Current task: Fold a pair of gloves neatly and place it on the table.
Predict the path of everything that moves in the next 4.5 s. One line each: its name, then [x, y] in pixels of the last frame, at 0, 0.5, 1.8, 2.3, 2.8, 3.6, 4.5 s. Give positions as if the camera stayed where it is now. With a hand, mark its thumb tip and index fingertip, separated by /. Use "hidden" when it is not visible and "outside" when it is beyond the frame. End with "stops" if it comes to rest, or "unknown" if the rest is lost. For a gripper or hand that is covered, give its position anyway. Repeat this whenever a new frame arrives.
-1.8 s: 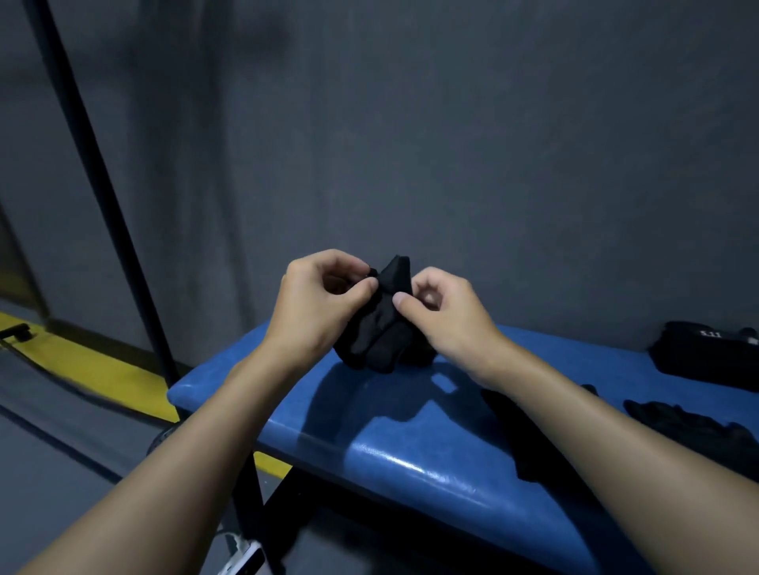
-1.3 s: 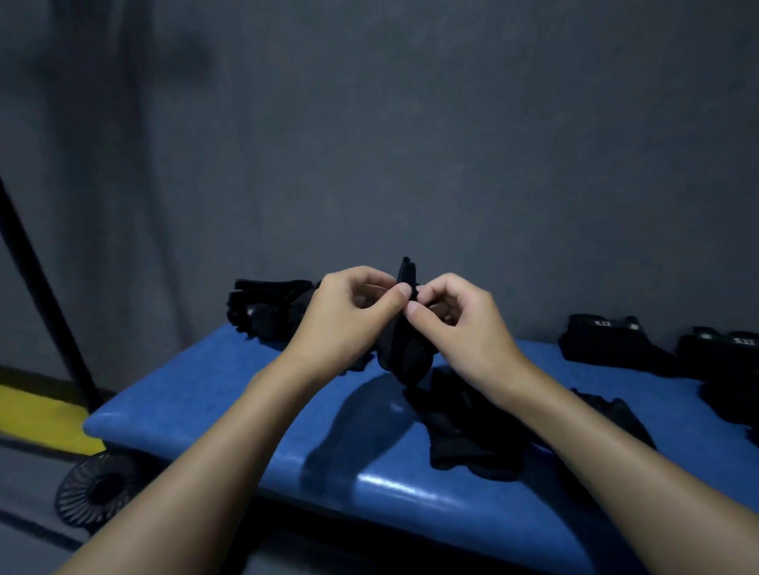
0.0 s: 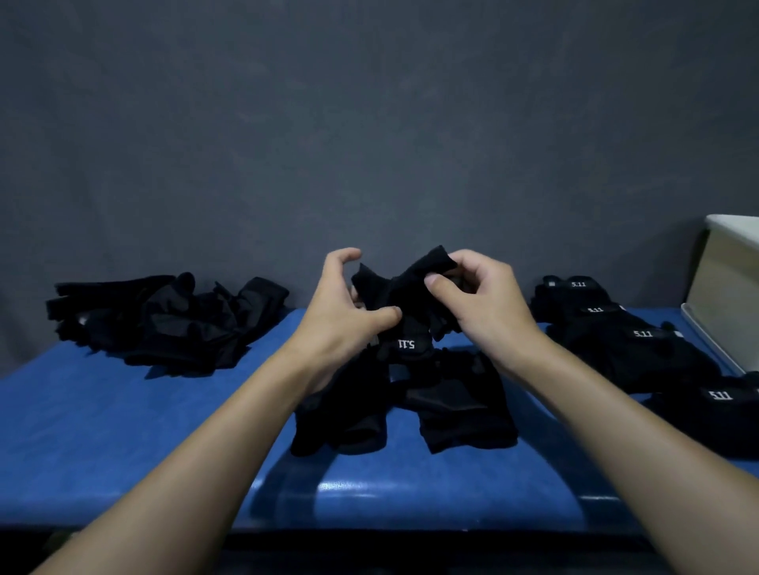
black fingerless glove: [407, 306] [405, 325] [431, 334] [453, 342] [458, 373] [456, 386] [462, 394]
left hand: [399, 309]/[366, 250] [393, 307]/[370, 251] [415, 310]/[398, 315] [427, 318]/[412, 331] [426, 354]/[406, 357] [422, 355]/[423, 356] [450, 415]/[445, 378]
right hand: [428, 273]/[423, 277] [441, 282]/[430, 285] [445, 321]/[479, 269] [472, 344]/[479, 292] [466, 370]/[468, 337] [467, 382]/[464, 363] [472, 393]/[458, 371]

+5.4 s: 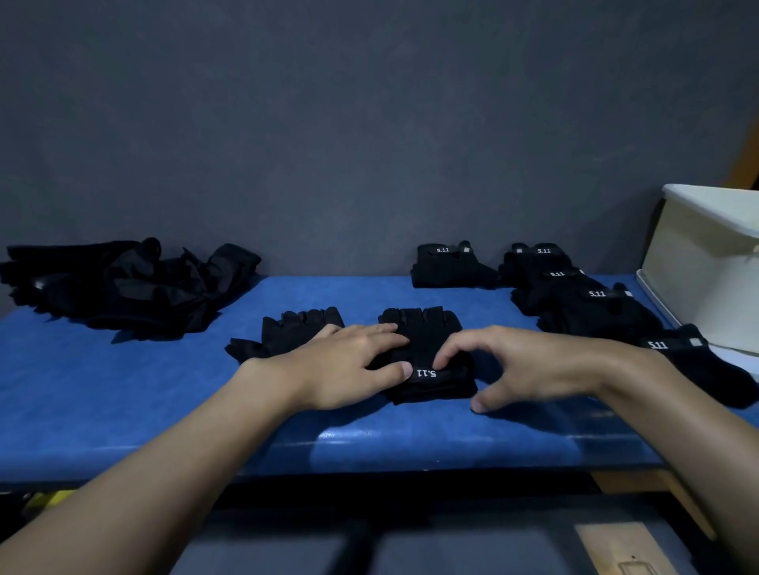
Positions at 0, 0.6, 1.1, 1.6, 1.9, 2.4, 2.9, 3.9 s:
black fingerless glove: [425, 347] [423, 342] [427, 335] [426, 324] [424, 321] [421, 316] [417, 319] [458, 291]
black fingerless glove: [432, 390] [427, 374] [428, 345] [429, 341] [426, 338] [421, 333] [417, 333] [459, 303]
left hand: [408, 365]/[409, 334] [413, 397]/[427, 341] [399, 342]/[408, 319] [400, 308]/[400, 320] [400, 300]/[384, 288] [400, 313]/[389, 304] [405, 334]/[401, 309] [441, 302]/[444, 273]
right hand: [466, 407]/[433, 371] [457, 358]/[427, 360] [462, 335]/[443, 323] [450, 317]/[450, 329] [444, 304]/[456, 330] [431, 333]/[436, 284] [431, 322]/[435, 290] [463, 328]/[480, 295]

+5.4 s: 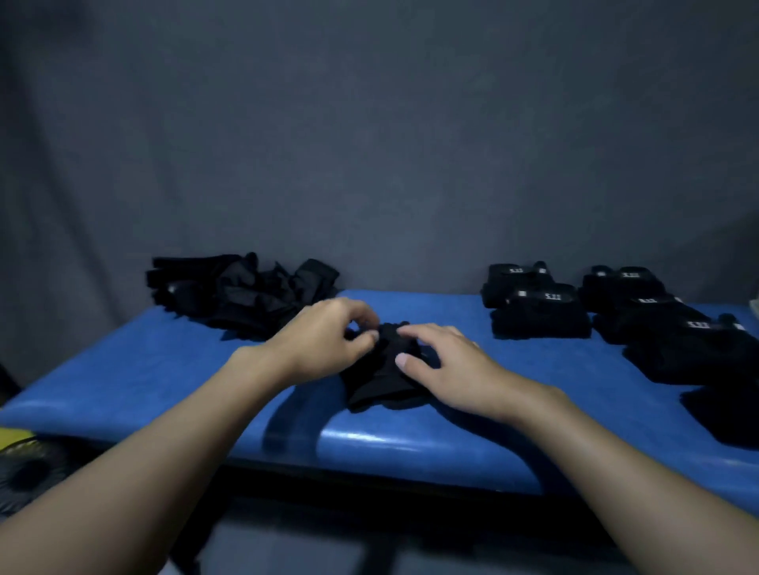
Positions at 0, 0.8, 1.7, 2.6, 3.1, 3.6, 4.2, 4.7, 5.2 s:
black fingerless glove: hidden [256, 306] [279, 284] [332, 283] [335, 280] [352, 286] [408, 334] [428, 350] [434, 357]
left hand: [379, 333]/[380, 328] [252, 327]/[249, 304] [268, 293]/[259, 273] [281, 239]/[282, 241] [281, 238]/[278, 239] [305, 251]/[311, 255] [369, 296]/[370, 301] [425, 337]/[414, 308] [405, 351]/[391, 316]
right hand: [393, 354]/[394, 325] [292, 320]/[292, 305] [297, 279]/[289, 263] [349, 266]/[349, 260] [357, 260]/[357, 249] [383, 257]/[381, 247] [428, 277]/[421, 272] [447, 302]/[446, 290] [454, 336]/[453, 336]

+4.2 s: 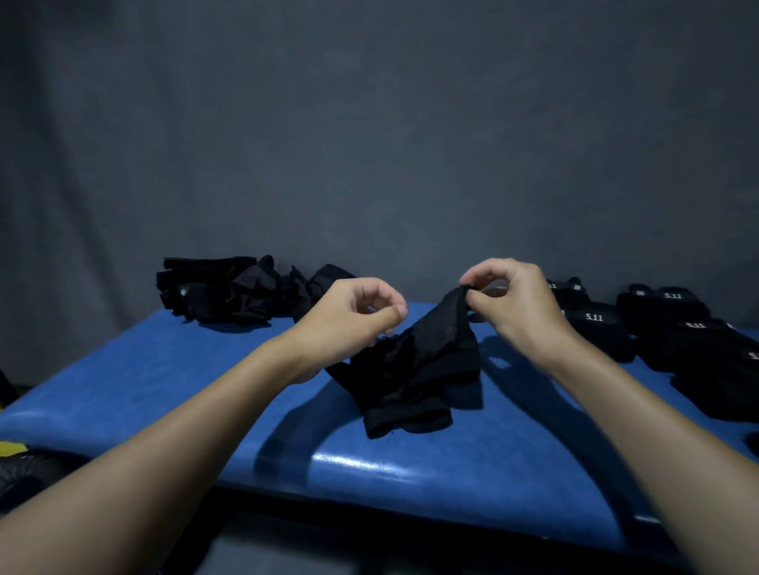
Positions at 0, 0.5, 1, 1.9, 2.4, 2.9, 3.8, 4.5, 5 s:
black fingerless glove: [391, 394] [391, 394] [391, 394] [397, 384] [368, 357] [351, 358] stops
black fingerless glove: [441, 353] [460, 371] [466, 378] [472, 371] [471, 383] [470, 390] [479, 416] stops
black fingerless glove: [326, 288] [326, 288] [326, 288] [326, 288] [326, 288] [326, 288] [321, 289] [355, 280] [446, 285]
left hand: [403, 311]/[404, 316] [458, 357]/[444, 323] [439, 372]/[421, 332] [415, 419]/[419, 376] [427, 360]/[415, 343] [453, 372]/[442, 350] [309, 313]/[313, 295] [346, 248]/[358, 243] [419, 283]/[415, 248]
right hand: [465, 292]/[460, 287] [486, 320]/[481, 306] [491, 357]/[488, 357] [481, 404]/[463, 373] [475, 408]/[471, 379] [471, 372]/[464, 348] [332, 296]/[323, 288] [372, 271]/[376, 245] [470, 267]/[467, 259]

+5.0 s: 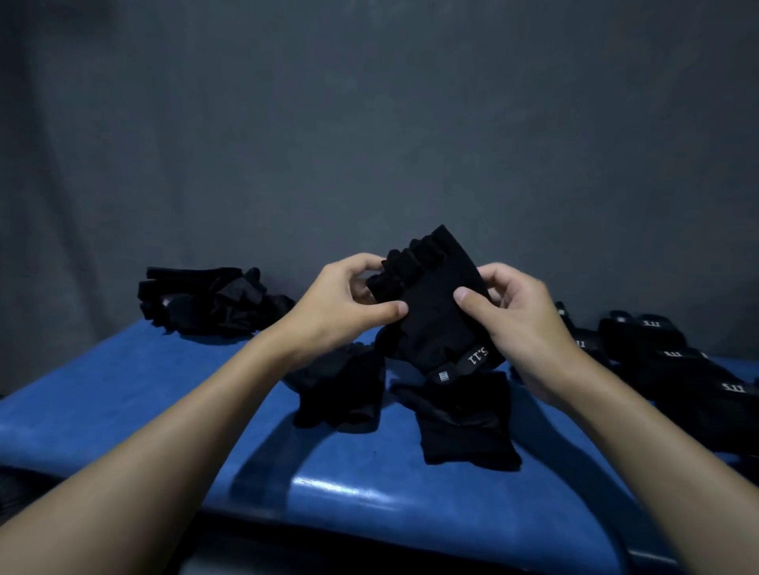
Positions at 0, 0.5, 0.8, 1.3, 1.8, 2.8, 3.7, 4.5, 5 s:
black fingerless glove: [433, 308] [464, 361] [468, 381] [470, 395] [472, 401] [450, 403] [461, 403] [465, 403] [467, 406]
left hand: [406, 305]/[403, 270] [432, 314]/[417, 280] [446, 340]/[435, 311] [447, 366]/[449, 345] [444, 365]/[448, 362] [420, 389]/[413, 378] [419, 370]/[421, 366] [416, 361]/[420, 353] [442, 420]/[446, 387]
right hand: [456, 292]/[454, 284] [479, 348]/[474, 325] [475, 384]/[477, 355] [488, 389]/[480, 381] [549, 387]/[517, 379] [437, 416]/[435, 375] [476, 437]/[465, 408] [476, 425]/[470, 407] [490, 454]/[478, 425]

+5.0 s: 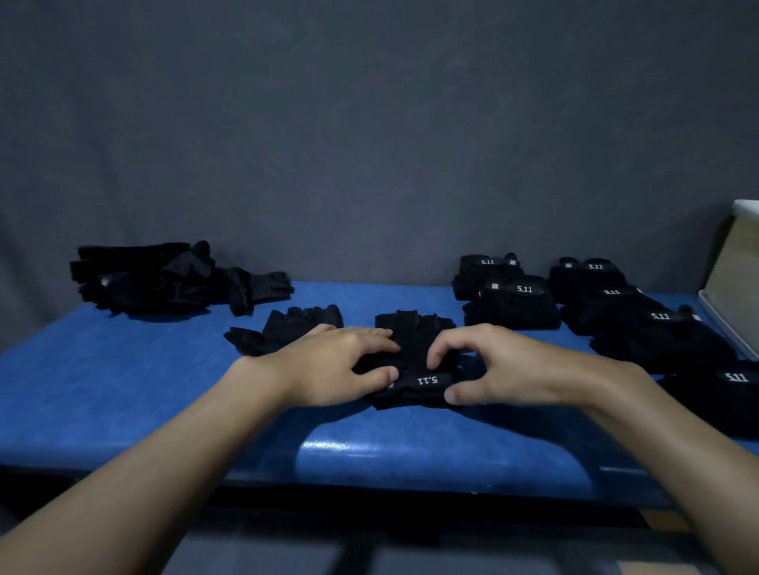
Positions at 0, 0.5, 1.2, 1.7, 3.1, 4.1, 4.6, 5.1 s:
black fingerless glove: [287, 330] [287, 330] [287, 330] [287, 330] [287, 330] [287, 330] [306, 347] [311, 358]
black fingerless glove: [413, 396] [419, 394] [428, 369] [423, 357] [526, 363] [502, 360] [539, 349] [539, 349]
black fingerless glove: [415, 353] [416, 352] [422, 348] [418, 335] [519, 347] [503, 343] [538, 335] [538, 335]
left hand: [396, 370]/[401, 341] [390, 358]/[403, 353] [398, 367]/[407, 331] [396, 330]/[384, 306] [513, 353]/[509, 326] [491, 344]/[486, 312] [282, 333]/[282, 334] [210, 342]/[218, 337]
right hand: [440, 395]/[427, 371] [459, 406]/[428, 376] [457, 329]/[434, 328] [444, 332]/[447, 292] [548, 363]/[546, 318] [514, 336]/[517, 290] [312, 333]/[314, 309] [248, 305]/[241, 296]

